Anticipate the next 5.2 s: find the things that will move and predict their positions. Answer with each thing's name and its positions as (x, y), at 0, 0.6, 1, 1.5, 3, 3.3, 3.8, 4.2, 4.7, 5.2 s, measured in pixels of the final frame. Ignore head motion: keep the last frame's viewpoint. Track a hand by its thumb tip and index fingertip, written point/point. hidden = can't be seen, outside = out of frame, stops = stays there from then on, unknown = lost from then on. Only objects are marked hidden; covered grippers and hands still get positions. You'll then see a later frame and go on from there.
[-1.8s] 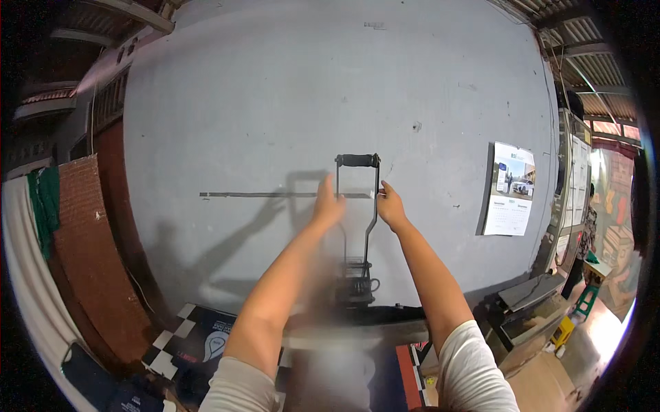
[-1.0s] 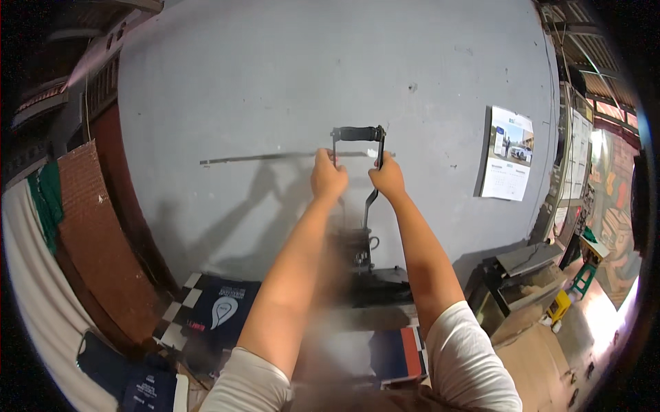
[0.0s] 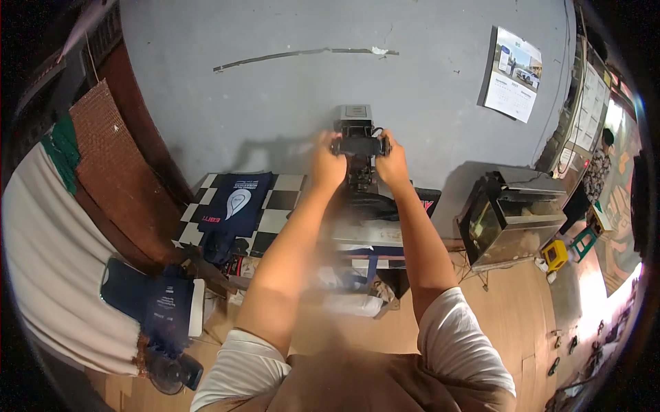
heat press lever with black grip: (360, 146) (357, 210) (357, 221) stops
navy printed tote bag: (369, 274) (369, 274) (369, 274) (369, 274) (369, 274) (369, 274) (369, 274) (352, 278) (341, 273) (341, 269)
left hand: (337, 141)/(336, 140) (343, 197)/(342, 198) (346, 220)/(344, 208) (339, 223)/(342, 205) (311, 232)/(312, 229) (311, 233)/(312, 229) (313, 237)/(315, 229) (321, 278)/(324, 276) (323, 275)/(326, 268) (330, 269)/(330, 260)
right hand: (380, 153)/(379, 137) (376, 200)/(377, 180) (379, 206)/(377, 194) (379, 217)/(381, 195) (409, 237)/(406, 233) (409, 236)/(406, 232) (410, 238)/(407, 230) (370, 274)/(369, 273) (341, 268)/(342, 265) (337, 266)/(336, 269)

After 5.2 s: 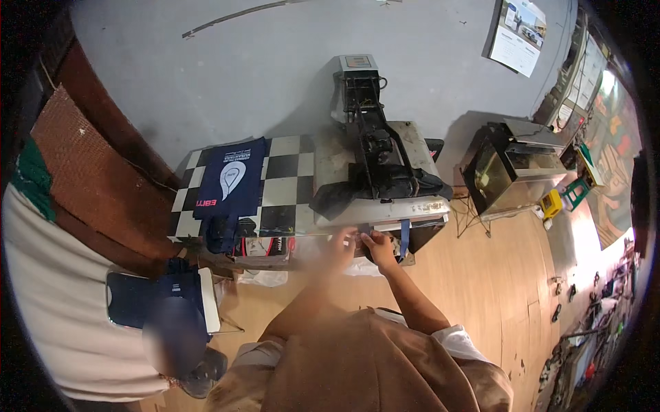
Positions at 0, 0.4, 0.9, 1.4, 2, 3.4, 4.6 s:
navy printed tote bag: (365, 237) (367, 243) (371, 247) (370, 250) (381, 247) (391, 256) (395, 257)
left hand: (354, 239)/(353, 229) (358, 245)/(364, 231) (365, 256)/(375, 238) (357, 245)/(363, 242) (379, 251)/(378, 243) (379, 272)/(378, 265) (379, 252)/(377, 243)
right hand: (362, 235)/(360, 238) (365, 240)/(363, 247) (367, 253)/(367, 252) (376, 259)/(377, 257) (384, 252)/(383, 249) (402, 254)/(401, 251) (403, 221)/(395, 229)

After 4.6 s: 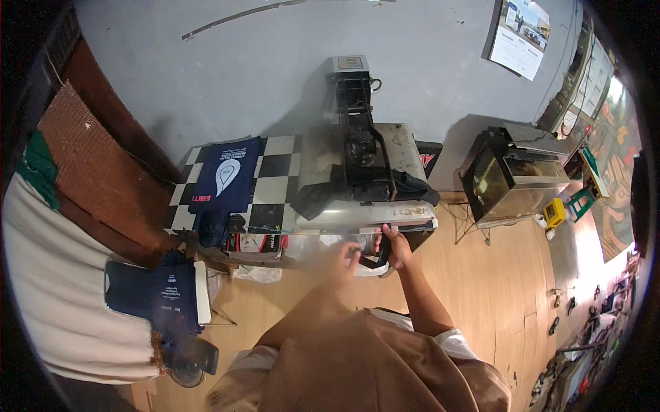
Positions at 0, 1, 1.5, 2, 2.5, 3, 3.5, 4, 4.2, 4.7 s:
navy printed tote bag: (375, 260) (367, 275) (367, 279) (366, 276) (365, 275) (353, 268) (349, 256) (350, 264) (350, 267) (350, 272)
left hand: (357, 254)/(355, 245) (340, 245)/(345, 246) (342, 259)/(346, 259) (342, 265)/(344, 268) (347, 277)/(348, 269) (350, 280)/(352, 282) (334, 275)/(338, 265) (340, 275)/(348, 258) (342, 275)/(352, 259) (345, 278)/(346, 267)
right hand: (385, 224)/(377, 232) (386, 233)/(378, 241) (388, 246)/(381, 253) (390, 251)/(384, 258) (385, 260)/(389, 253) (353, 238)/(354, 230) (346, 251)/(344, 254) (345, 272)/(346, 267) (347, 275)/(348, 271) (357, 278)/(357, 274)

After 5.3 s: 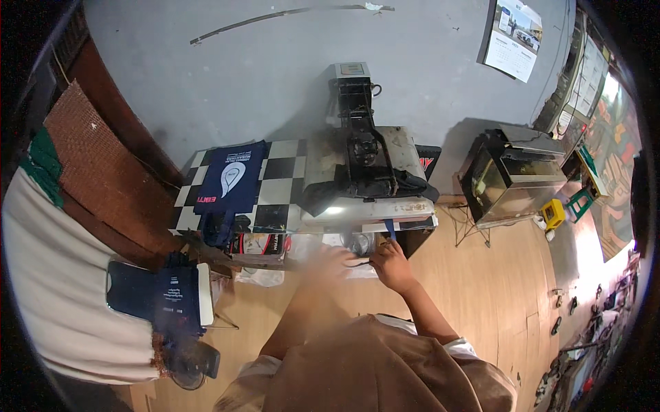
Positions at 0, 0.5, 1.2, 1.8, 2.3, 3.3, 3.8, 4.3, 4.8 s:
navy printed tote bag: (366, 261) (368, 262) (379, 257) (382, 255) (377, 261) (367, 270) (370, 265) (368, 266) (381, 238)
left hand: (347, 268)/(352, 259) (357, 275)/(359, 270) (372, 270)/(373, 262) (374, 277)/(376, 266) (363, 259)/(361, 250) (345, 268)/(345, 264) (347, 268)/(347, 264) (346, 266)/(346, 262) (330, 253)/(328, 245)
right hand: (372, 265)/(372, 261) (376, 260)/(375, 254) (388, 250)/(386, 242) (394, 226)/(387, 227) (392, 231)/(387, 235) (386, 253)/(390, 253) (389, 260)/(392, 261) (388, 259)/(391, 257) (399, 251)/(401, 249)

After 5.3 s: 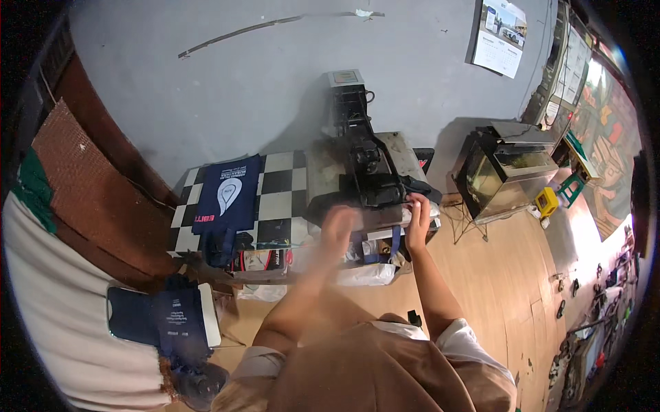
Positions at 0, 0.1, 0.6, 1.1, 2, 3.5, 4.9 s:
heat press lever with black grip: (383, 197) (383, 197) (378, 195) (378, 193) (370, 18) outside outside
left hand: (348, 217)/(350, 214) (352, 203)/(355, 199) (359, 187)/(359, 193) (357, 184)/(356, 194) (352, 25)/(347, 29) outside (324, 192)/(328, 181)
right hand: (414, 203)/(408, 197) (411, 193)/(406, 186) (394, 187)/(390, 191) (394, 181)/(392, 190) (389, 20)/(381, 28) outside (371, 180)/(365, 174)

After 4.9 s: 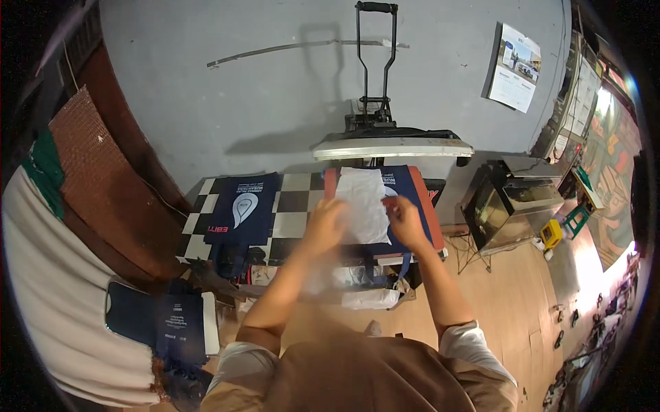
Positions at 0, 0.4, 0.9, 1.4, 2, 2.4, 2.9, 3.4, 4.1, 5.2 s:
white protective sheet: (361, 206) (358, 210) (361, 215) (360, 217) (324, 222) (301, 220) (307, 228) (309, 226) (302, 217) (302, 217)
navy printed tote bag: (397, 206) (397, 206) (397, 206) (397, 206) (397, 206) (397, 206) (397, 206) (397, 206) (397, 206) (379, 219)
left hand: (346, 217)/(351, 207) (328, 259)/(336, 246) (332, 267)/(335, 253) (327, 266)/(329, 254) (287, 242)/(293, 235) (270, 244)/(274, 230) (279, 257)/(281, 244) (288, 265)/(291, 254) (301, 237)/(300, 220) (347, 239)/(343, 224)
right hand: (390, 209)/(386, 203) (392, 253)/(387, 245) (390, 257)/(389, 250) (384, 260)/(381, 254) (347, 255)/(346, 253) (316, 256)/(312, 251) (309, 257)/(314, 250) (316, 263)/(321, 249) (311, 234)/(315, 221) (421, 236)/(425, 223)

